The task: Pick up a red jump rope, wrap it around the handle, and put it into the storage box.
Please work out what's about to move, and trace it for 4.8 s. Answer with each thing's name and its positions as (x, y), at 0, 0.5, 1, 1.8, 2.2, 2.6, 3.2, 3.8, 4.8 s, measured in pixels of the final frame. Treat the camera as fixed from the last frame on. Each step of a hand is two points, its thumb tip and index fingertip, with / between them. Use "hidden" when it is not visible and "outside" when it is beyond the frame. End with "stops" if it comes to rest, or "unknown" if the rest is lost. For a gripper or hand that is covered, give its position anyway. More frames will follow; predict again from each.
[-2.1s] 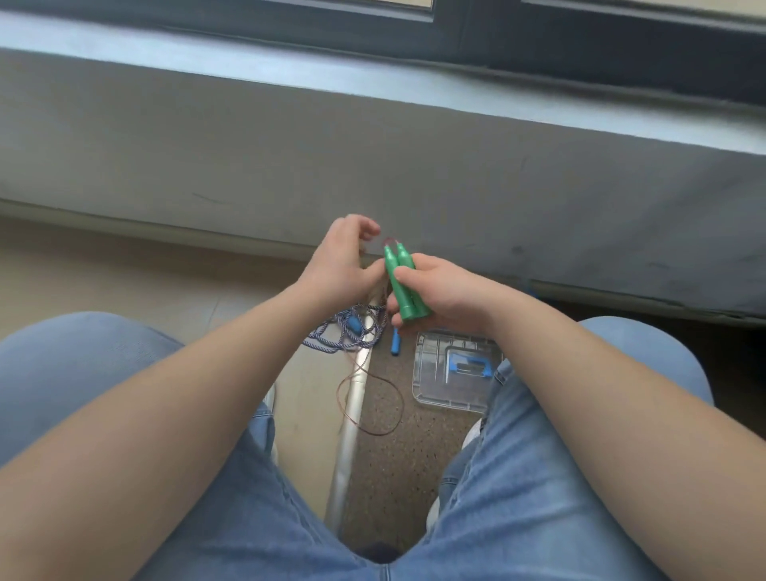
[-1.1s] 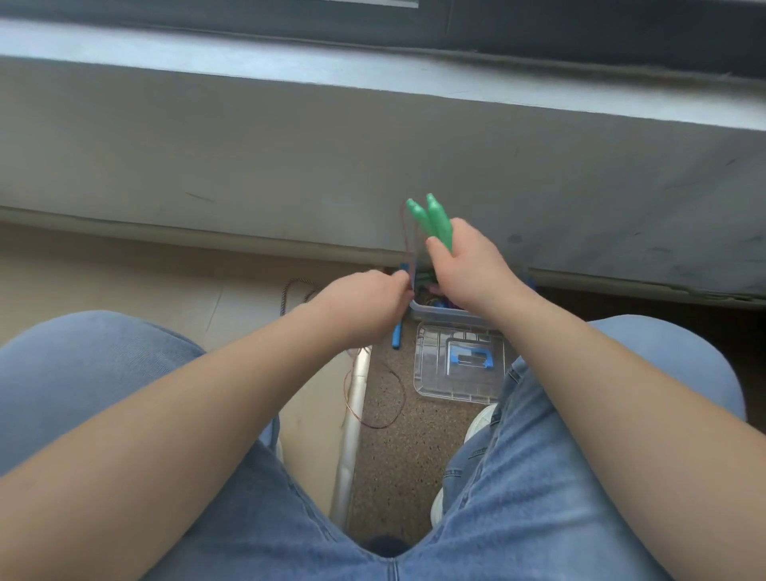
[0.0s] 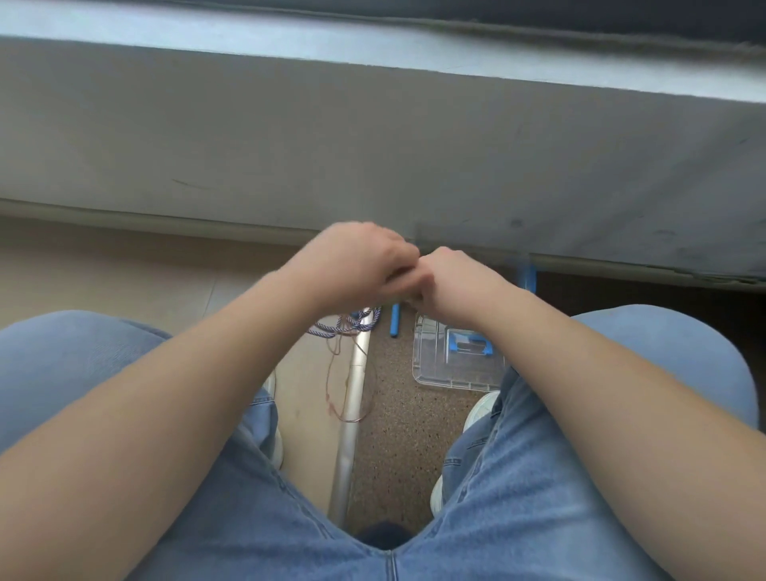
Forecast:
red jump rope with green handles: (401, 287) (434, 224) (402, 244) (401, 284) (401, 286) (408, 262) (415, 292) (432, 233) (434, 246)
left hand: (427, 269)/(393, 273) (409, 269)/(402, 285) (378, 226)/(364, 256) (408, 237)/(375, 266) (399, 228)/(379, 267) (385, 224)/(370, 259) (417, 266)/(384, 266) (406, 273)/(400, 285) (418, 279)/(398, 293)
right hand: (414, 286)/(421, 292) (439, 240)/(438, 231) (406, 264)/(403, 265) (374, 309)/(415, 303) (373, 311)/(405, 303) (401, 293)/(388, 246) (419, 314)/(416, 294) (416, 262)/(423, 209) (441, 270)/(441, 246)

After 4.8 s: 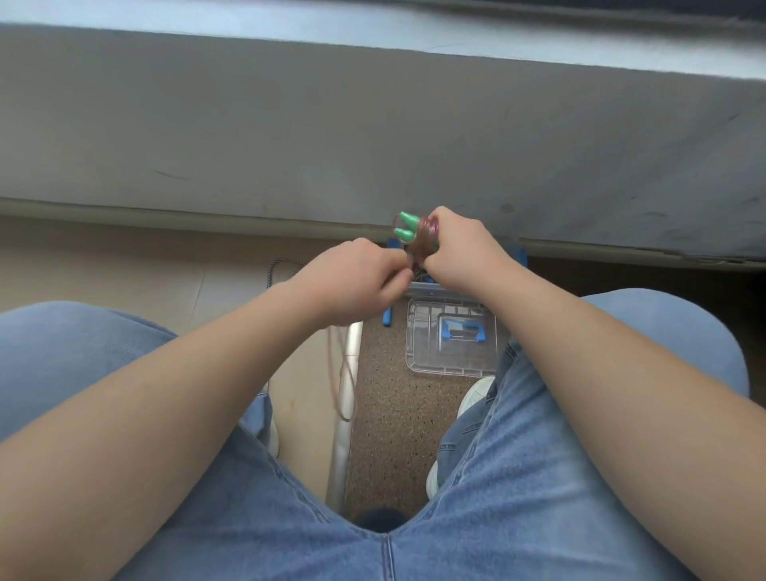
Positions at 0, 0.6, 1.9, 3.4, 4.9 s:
red jump rope with green handles: (421, 232) (410, 215) (412, 220) (404, 234) (404, 240)
left hand: (406, 266)/(385, 281) (375, 238)/(370, 263) (375, 225)/(396, 216) (385, 207)/(393, 192) (391, 208)/(389, 212)
right hand: (430, 256)/(429, 233) (404, 251)/(412, 243) (414, 248)/(411, 229) (406, 190)/(407, 194) (403, 203)/(397, 198)

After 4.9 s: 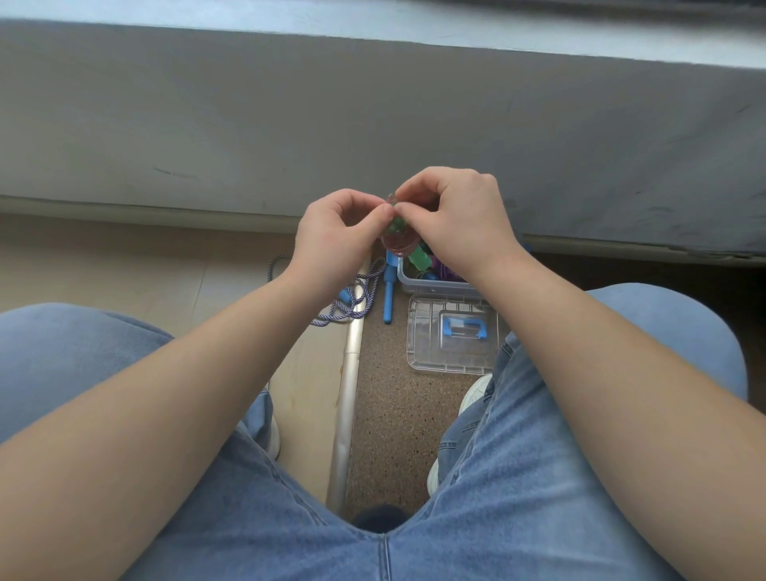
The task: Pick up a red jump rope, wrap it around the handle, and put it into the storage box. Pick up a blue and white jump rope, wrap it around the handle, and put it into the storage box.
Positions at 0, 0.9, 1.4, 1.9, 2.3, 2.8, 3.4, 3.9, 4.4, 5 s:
red jump rope with green handles: (403, 238) (396, 253) (402, 248) (404, 234) (409, 250) (405, 266) (426, 256) (446, 266) (433, 269) (433, 269)
left hand: (390, 206)/(388, 210) (385, 212)/(377, 195) (371, 215)/(366, 186) (389, 209)/(403, 237) (370, 210)/(388, 218) (360, 202)/(373, 210) (396, 232)/(401, 218) (409, 246)/(409, 237) (364, 267)/(369, 258) (324, 287)/(326, 274)
right hand: (402, 200)/(396, 195) (374, 231)/(378, 207) (380, 222)/(387, 206) (386, 233)/(393, 219) (366, 262)/(389, 233) (372, 283)/(386, 245) (412, 237)/(417, 219) (450, 246)/(450, 238) (392, 266)/(385, 265) (376, 295)/(393, 293)

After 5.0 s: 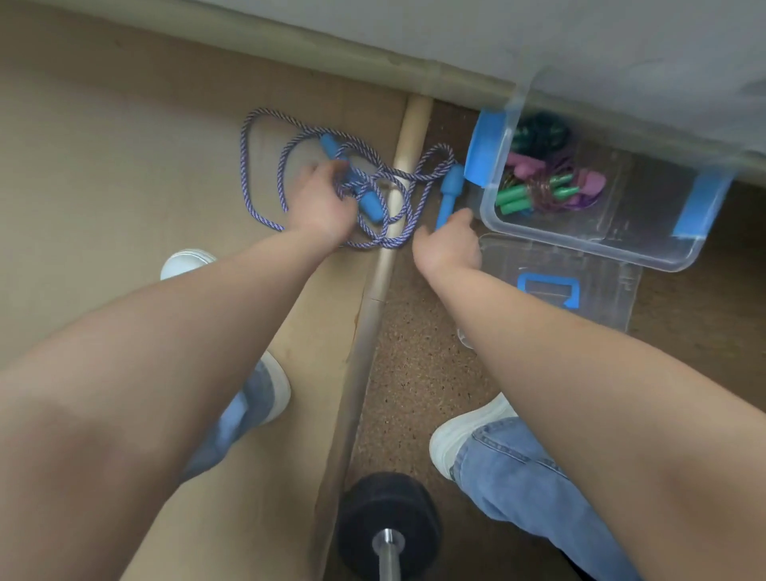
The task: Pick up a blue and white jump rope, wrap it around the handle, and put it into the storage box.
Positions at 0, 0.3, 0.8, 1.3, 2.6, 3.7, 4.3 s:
blue and white jump rope with blue handles: (354, 186) (357, 199) (358, 229) (349, 229) hidden hidden hidden
left hand: (342, 199)/(345, 168) (358, 190)/(359, 190) (354, 221)/(322, 202) (357, 155)/(337, 162) (514, 353)/(694, 226) (639, 229)/(550, 190) unknown
right hand: (427, 223)/(454, 220) (415, 225)/(434, 221) (416, 228)/(417, 237) (441, 206)/(435, 214) unknown

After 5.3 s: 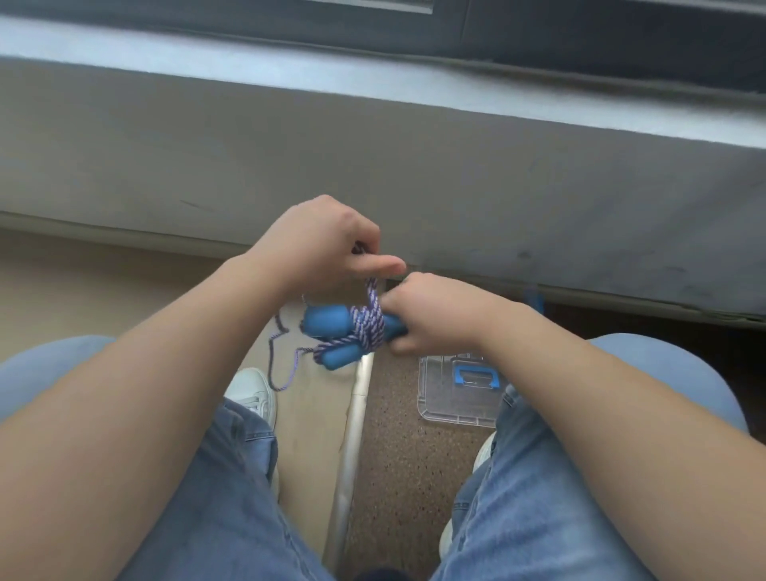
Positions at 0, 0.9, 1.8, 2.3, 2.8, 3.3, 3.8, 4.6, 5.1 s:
blue and white jump rope with blue handles: (361, 328) (381, 313) (407, 269) (362, 342) (427, 236) (393, 319) (391, 289) (395, 323) (373, 338)
left hand: (401, 260)/(353, 261) (402, 267)/(345, 273) (407, 314)/(369, 309) (411, 265)/(350, 270) (404, 278)/(391, 299) (421, 296)/(372, 285) (330, 285)/(341, 271) (420, 294)/(371, 284) (398, 262)/(343, 273)
right hand: (393, 338)/(392, 326) (410, 325)/(405, 316) (423, 295)/(431, 283) (383, 362)/(397, 351) (418, 271)/(433, 279) (413, 330)/(427, 322) (406, 325)/(421, 319) (414, 332)/(436, 329) (402, 363)/(412, 348)

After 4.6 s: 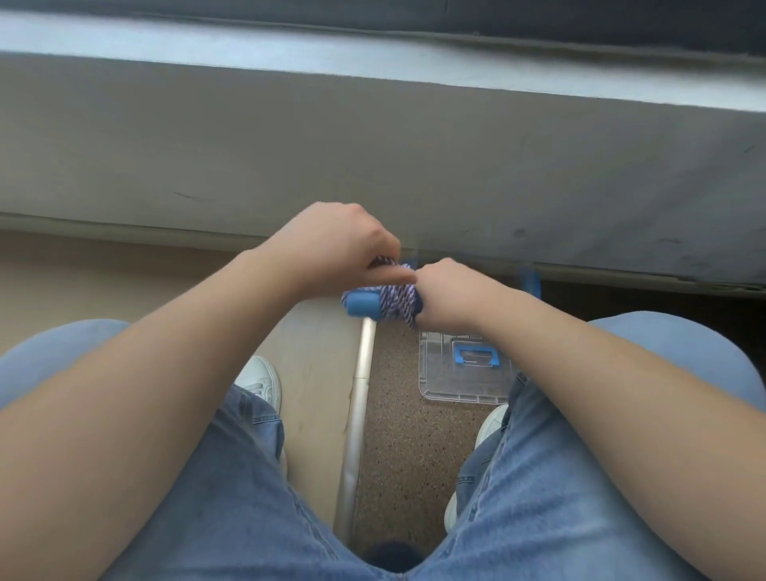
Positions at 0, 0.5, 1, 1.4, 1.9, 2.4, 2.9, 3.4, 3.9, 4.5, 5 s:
blue and white jump rope with blue handles: (390, 300) (369, 315) (383, 264) (423, 223) (392, 292) (382, 293) (391, 225) (389, 234) (384, 258) (405, 214) (420, 199)
left hand: (412, 269)/(365, 262) (390, 240)/(337, 253) (341, 254)/(340, 247) (395, 274)/(378, 281) (385, 272)/(377, 265) (347, 238)/(365, 236) (366, 214)/(374, 194) (343, 183)/(378, 194) (366, 172)/(370, 210) (376, 193)/(389, 182) (371, 175)/(382, 183)
right hand: (409, 309)/(431, 305) (398, 338)/(407, 323) (405, 295)/(419, 284) (433, 252)/(450, 250) (419, 309)/(428, 298) (415, 310)/(420, 300) (403, 274)/(407, 271) (392, 271)/(391, 252) (402, 279)/(393, 267) (401, 249)/(397, 223) (415, 232)/(418, 209)

